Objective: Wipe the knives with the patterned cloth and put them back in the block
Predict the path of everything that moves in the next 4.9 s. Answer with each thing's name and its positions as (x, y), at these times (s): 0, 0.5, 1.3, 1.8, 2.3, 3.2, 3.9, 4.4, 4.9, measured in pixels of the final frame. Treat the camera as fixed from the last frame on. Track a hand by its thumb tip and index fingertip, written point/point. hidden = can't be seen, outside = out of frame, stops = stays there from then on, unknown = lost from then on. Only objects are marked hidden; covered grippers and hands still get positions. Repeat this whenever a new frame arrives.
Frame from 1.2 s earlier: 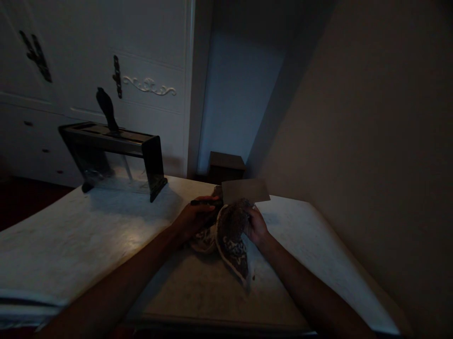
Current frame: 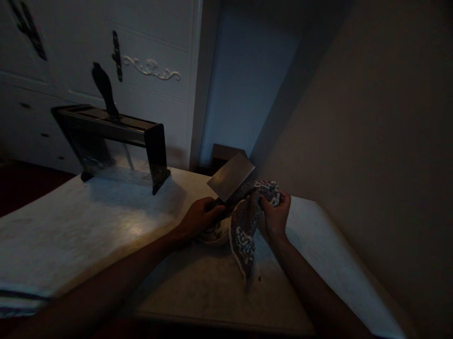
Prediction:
steel cleaver with black handle: (227, 182) (231, 186) (230, 186) (222, 181) (235, 197) (237, 207) (238, 203) (236, 196) (233, 186)
brown and white patterned cloth: (241, 226) (238, 235) (237, 241) (236, 238) (255, 227) (251, 235) (254, 233) (254, 235) (245, 245)
left hand: (225, 207)/(218, 214) (229, 216)/(224, 219) (226, 213)/(222, 217) (220, 205)/(216, 209) (226, 220)/(221, 222) (225, 228)/(223, 225) (225, 224)/(222, 224) (225, 217)/(224, 219) (231, 217)/(223, 214)
right hand: (262, 195)/(276, 190) (237, 211)/(238, 194) (237, 219)/(226, 211) (247, 212)/(242, 196) (279, 197)/(287, 190) (258, 200)/(255, 183) (271, 196)/(270, 191) (268, 196)/(267, 194) (258, 199)/(258, 192)

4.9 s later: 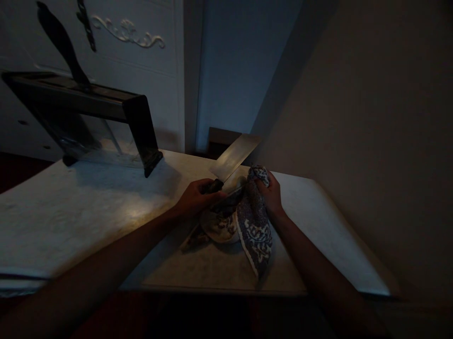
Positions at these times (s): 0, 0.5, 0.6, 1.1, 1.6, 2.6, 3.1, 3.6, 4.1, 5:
steel cleaver with black handle: (228, 164) (232, 161) (228, 164) (246, 166) (232, 167) (225, 159) (230, 163) (227, 175) (229, 176) (228, 170)
brown and white patterned cloth: (242, 221) (239, 220) (239, 220) (236, 233) (236, 236) (231, 238) (230, 239) (233, 233) (240, 225) (243, 227)
left hand: (227, 195)/(219, 193) (215, 178)/(221, 190) (212, 175)/(219, 191) (223, 205)/(216, 204) (217, 206)/(211, 200) (205, 171)/(210, 195) (214, 174)/(218, 197) (214, 180)/(212, 197) (215, 183)/(210, 195) (212, 175)/(209, 192)
right hand: (255, 177)/(255, 171) (256, 178)/(259, 169) (256, 181)/(258, 168) (230, 196)/(221, 185) (233, 202)/(220, 189) (242, 181)/(240, 177) (238, 182)/(240, 181) (250, 175)/(251, 176) (260, 173)/(260, 173) (256, 175)/(254, 175)

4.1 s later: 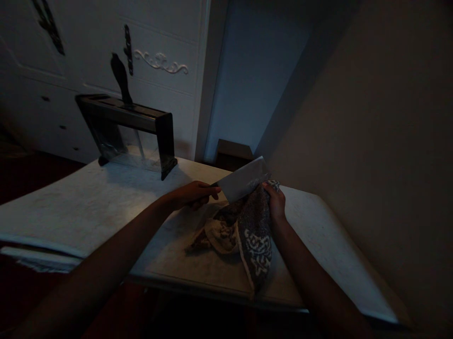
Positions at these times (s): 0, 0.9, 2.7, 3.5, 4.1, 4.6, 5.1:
steel cleaver with black handle: (236, 184) (235, 178) (228, 168) (235, 171) (244, 175) (234, 166) (231, 165)
brown and white patterned cloth: (243, 232) (246, 234) (246, 238) (235, 241) (232, 244) stops
left hand: (223, 189)/(217, 200) (220, 181)/(217, 197) (215, 174)/(215, 191) (223, 182)/(220, 198) (218, 180)/(222, 203) (212, 175)/(220, 191) (211, 184)/(219, 189)
right hand: (264, 184)/(265, 184) (260, 185)/(258, 185) (258, 181)/(257, 183) (238, 191)/(241, 185) (232, 195)/(230, 186) (233, 199)/(232, 189) (234, 197)/(236, 188)

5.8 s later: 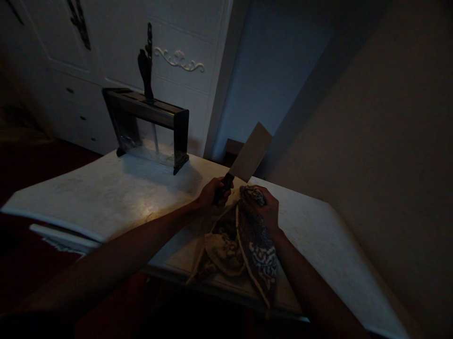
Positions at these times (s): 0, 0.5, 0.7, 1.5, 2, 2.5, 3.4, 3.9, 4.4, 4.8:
steel cleaver with black handle: (245, 161) (244, 163) (244, 163) (243, 169) (252, 179) (259, 184) (258, 189) (255, 186) (252, 178) (246, 168)
brown and white patterned cloth: (240, 245) (240, 243) (239, 243) (249, 226) (257, 222) (257, 228) (264, 220) (262, 220) (253, 223) (250, 233)
left hand: (224, 185)/(230, 186) (225, 185)/(231, 186) (225, 186)/(231, 186) (226, 179)/(229, 189) (235, 185)/(233, 199) (240, 192)/(233, 205) (240, 193)/(229, 205) (238, 190)/(230, 203) (234, 186)/(231, 199) (227, 178)/(229, 190)
right hand: (246, 196)/(249, 189) (246, 195)/(249, 188) (247, 195)/(250, 188) (278, 180)/(280, 182) (280, 182)/(282, 176) (271, 187)/(270, 173) (299, 178)/(297, 180) (298, 180)/(292, 181) (278, 181)/(271, 183) (257, 189)/(257, 186)

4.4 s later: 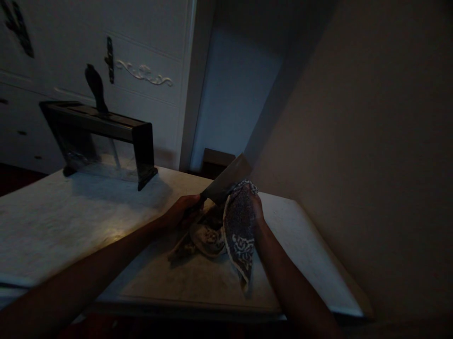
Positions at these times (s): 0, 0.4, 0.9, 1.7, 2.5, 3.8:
steel cleaver with black handle: (219, 186) (214, 178) (204, 169) (218, 172) (231, 182) (251, 179)
brown and white patterned cloth: (226, 231) (221, 242) (220, 246) (216, 252) (213, 260) (219, 244)
left hand: (202, 196)/(201, 210) (195, 189)/(198, 201) (187, 179)/(195, 196) (202, 192)/(203, 205) (216, 216)/(215, 198) (205, 202)/(207, 198)
right hand: (245, 187)/(240, 189) (225, 196)/(226, 193) (225, 196)/(225, 195) (229, 197)/(223, 200) (213, 200)/(213, 194) (237, 190)/(234, 190)

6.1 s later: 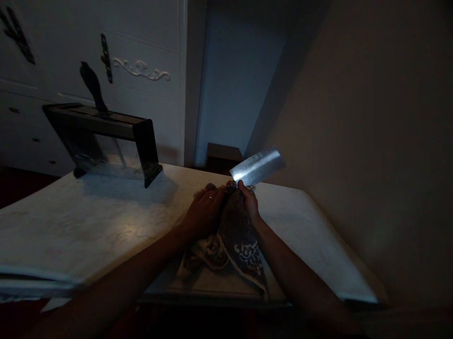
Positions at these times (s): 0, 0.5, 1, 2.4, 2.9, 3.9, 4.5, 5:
steel cleaver with black handle: (248, 172) (239, 175) (233, 176) (219, 181) (216, 189) (224, 185) (165, 123) outside
brown and white patterned cloth: (229, 241) (226, 242) (225, 242) (216, 240) (217, 239) (220, 229) (221, 225) (222, 227)
left hand: (220, 209)/(226, 189) (217, 206)/(218, 199) (213, 205)/(215, 199) (196, 207)/(203, 195) (189, 216)/(197, 196) (218, 186)/(213, 178) (124, 45)/(127, 78) unknown

